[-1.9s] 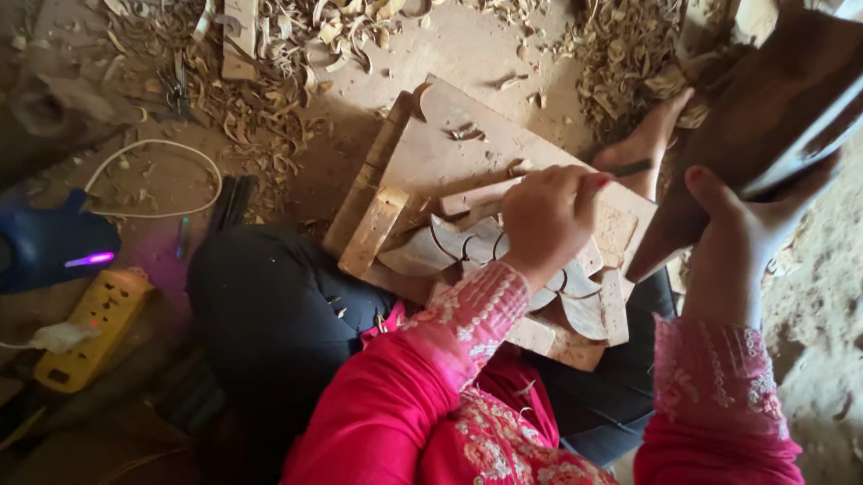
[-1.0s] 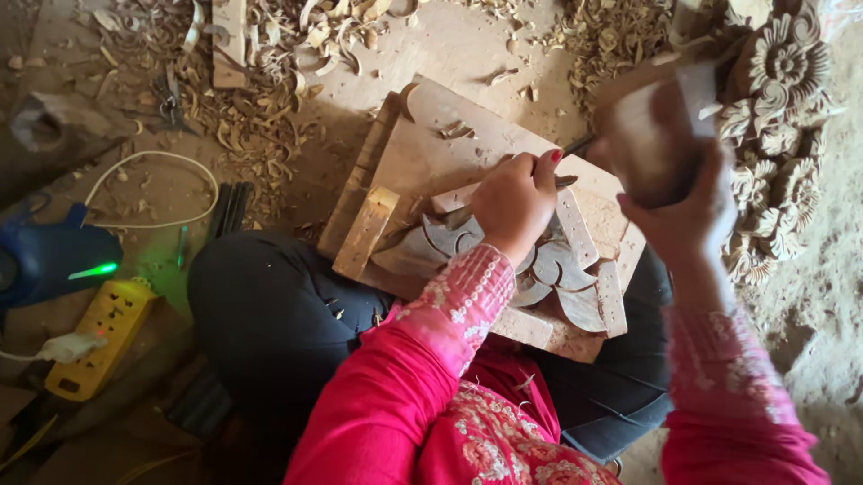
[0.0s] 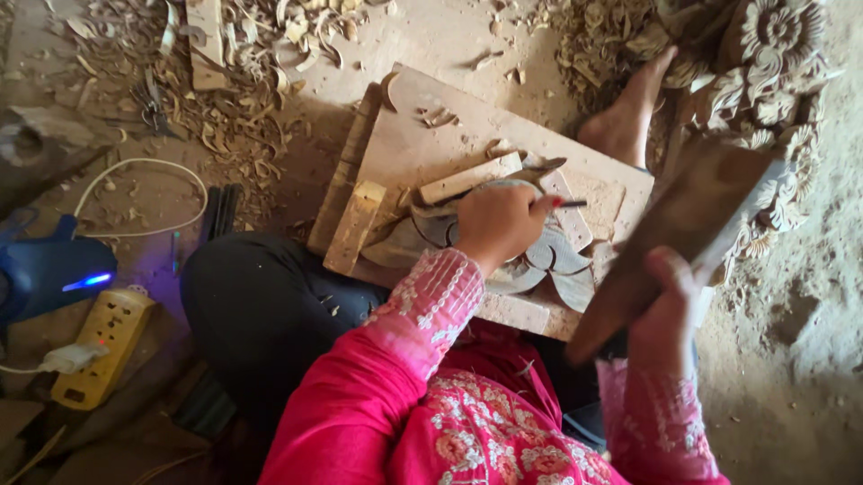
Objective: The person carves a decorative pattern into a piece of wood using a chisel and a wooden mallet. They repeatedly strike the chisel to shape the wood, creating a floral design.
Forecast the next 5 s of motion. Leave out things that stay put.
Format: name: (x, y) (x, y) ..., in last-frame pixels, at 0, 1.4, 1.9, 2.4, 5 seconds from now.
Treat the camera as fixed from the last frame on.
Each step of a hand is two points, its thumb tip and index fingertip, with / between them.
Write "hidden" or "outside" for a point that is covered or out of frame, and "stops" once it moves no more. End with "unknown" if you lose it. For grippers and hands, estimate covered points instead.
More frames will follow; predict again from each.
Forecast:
wooden block mallet: (681, 236) (623, 290) (577, 296) (576, 300) (731, 127)
steel carving chisel: (539, 206) (542, 328) (304, 193) (333, 206) (545, 174)
left hand: (557, 201)/(527, 215) (553, 352)/(552, 335) (340, 185)/(332, 182) (365, 199)/(355, 193) (550, 200)/(539, 181)
right hand: (661, 265)/(702, 218) (598, 337)/(670, 271) (549, 344)/(623, 290) (547, 351)/(623, 295) (700, 103)/(722, 96)

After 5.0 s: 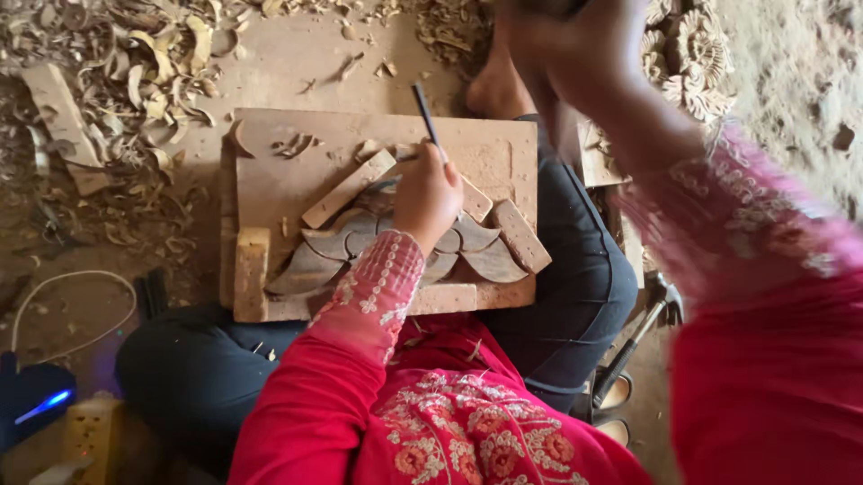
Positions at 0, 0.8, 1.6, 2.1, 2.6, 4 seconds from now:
wooden block mallet: (539, 34) (483, 33) (495, 14) (430, 117) (419, 146) (619, 96)
steel carving chisel: (434, 141) (453, 151) (441, 160) (441, 190) (442, 198) (441, 142)
left hand: (450, 163)/(433, 150) (466, 170)/(454, 163) (462, 177)/(448, 176) (454, 183)/(443, 187) (455, 190)/(443, 201) (455, 151)/(443, 146)
right hand: (499, 25)/(518, 8) (504, 48)/(528, 0) (470, 60)/(491, 6) (459, 117)/(401, 60) (450, 138)/(360, 110) (594, 139)/(661, 49)

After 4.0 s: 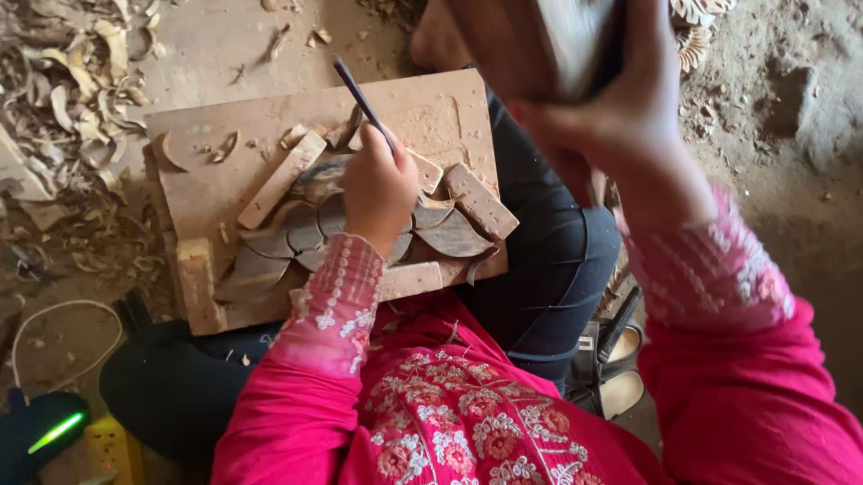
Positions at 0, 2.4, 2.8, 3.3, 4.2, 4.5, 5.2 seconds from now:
wooden block mallet: (546, 54) hidden hidden (309, 54) (447, 95) (477, 214) (480, 213)
steel carving chisel: (380, 128) (387, 109) (390, 135) (381, 158) (347, 162) (165, 294) hidden
left hand: (397, 135)/(383, 132) (413, 129)/(397, 123) (407, 139)/(393, 142) (412, 159)/(404, 167) (385, 153)/(378, 148) (178, 285)/(182, 274) (171, 372)/(165, 365)

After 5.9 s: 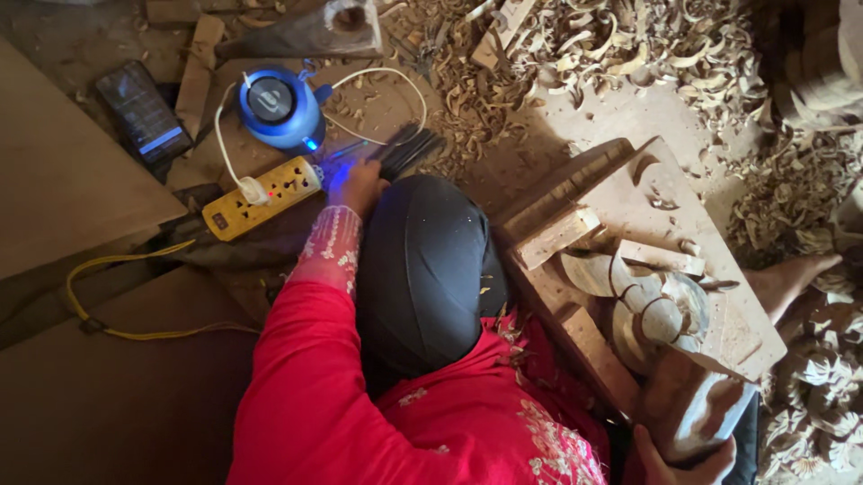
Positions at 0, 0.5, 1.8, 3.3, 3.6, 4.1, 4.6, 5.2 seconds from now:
wooden block mallet: (694, 404) (691, 407) (691, 408) (704, 388) (702, 393) (706, 389) (708, 398) (694, 405)
left hand: (388, 182)/(378, 170) (369, 159)/(365, 162) (368, 188)/(370, 185) (394, 239)/(384, 220) (399, 258)/(387, 246) (415, 227)/(364, 194) (397, 185)/(390, 178) (403, 193)/(396, 191)
right hand: (634, 418)/(728, 419) (636, 428)/(720, 429) (637, 431)/(724, 437) (655, 413)/(736, 411) (654, 415)/(735, 413) (659, 415)/(739, 413) (660, 422)/(747, 424) (647, 429)/(734, 432)

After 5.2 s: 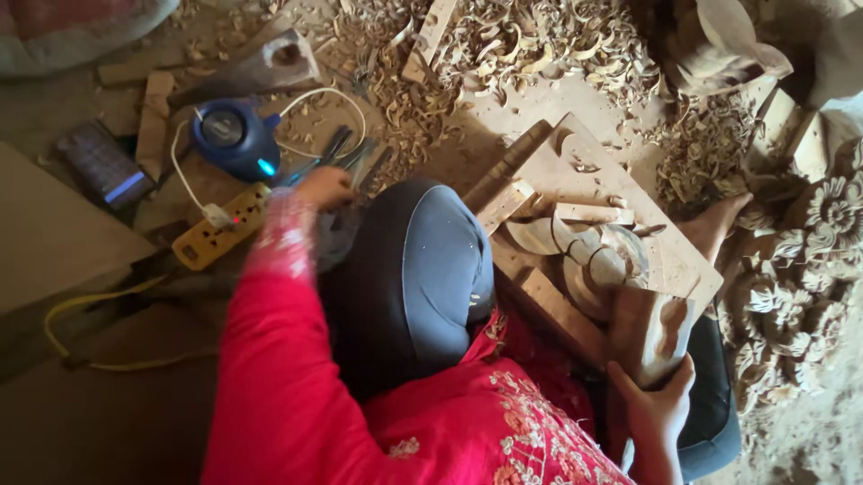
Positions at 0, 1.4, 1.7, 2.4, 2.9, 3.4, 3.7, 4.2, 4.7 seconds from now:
wooden block mallet: (650, 337) (652, 340) (632, 334) (642, 348) (646, 366) (641, 364) (641, 365) outside (725, 374)
steel carving gouge: hidden hidden hidden (585, 278) (636, 310) (628, 307) (631, 301) (643, 283) (630, 278)
left hand: (359, 193)/(351, 193) (370, 195)/(355, 183) (368, 197)/(358, 191) (593, 277)/(591, 267) (668, 350)/(646, 337) (654, 340)/(631, 330) (660, 330)/(633, 324) (672, 299)/(648, 303) (664, 294)/(627, 288)
right hand: (614, 367)/(688, 354) (611, 369)/(688, 360) (595, 365)/(670, 354) (608, 379)/(677, 373) (605, 392)/(677, 390) (606, 391)/(677, 386) (605, 392)/(676, 387) (697, 431)/(792, 414) (708, 427)/(813, 405)

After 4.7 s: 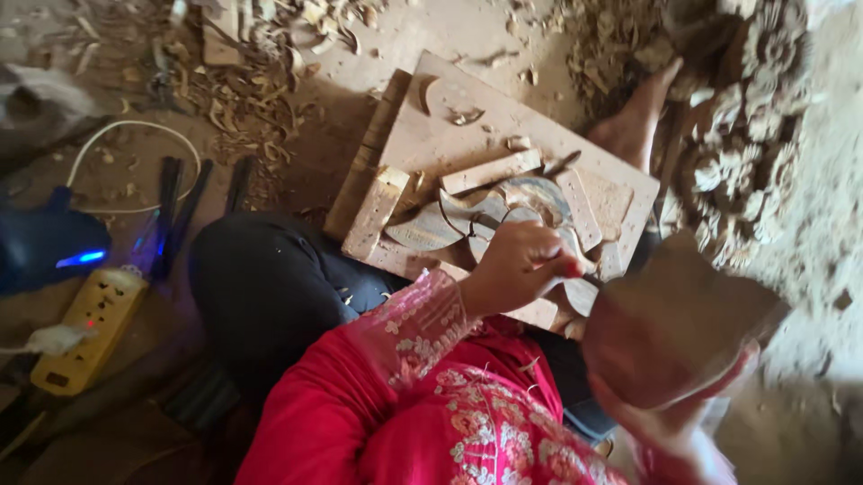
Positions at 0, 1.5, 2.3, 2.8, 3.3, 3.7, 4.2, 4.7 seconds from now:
wooden block mallet: (674, 330) (685, 338) (760, 282) (676, 290) (570, 296) (568, 298) (603, 294) (651, 135)
steel carving gouge: (542, 256) (557, 217) (547, 231) (446, 193) (358, 202) (379, 203) (413, 204) (456, 255)
left hand: (583, 268)/(544, 266) (600, 215)/(582, 219) (580, 227)/(571, 230) (444, 197)/(455, 210) (405, 204)/(396, 197) (420, 209)/(411, 203) (445, 211)/(440, 211) (463, 240)/(464, 239)
right hand: (664, 406)/(774, 337) (638, 386)/(744, 332) (641, 358)/(775, 258) (627, 352)/(720, 249) (545, 352)/(611, 296) (545, 351)/(607, 299) (575, 345)/(650, 283) (603, 213)/(780, 128)

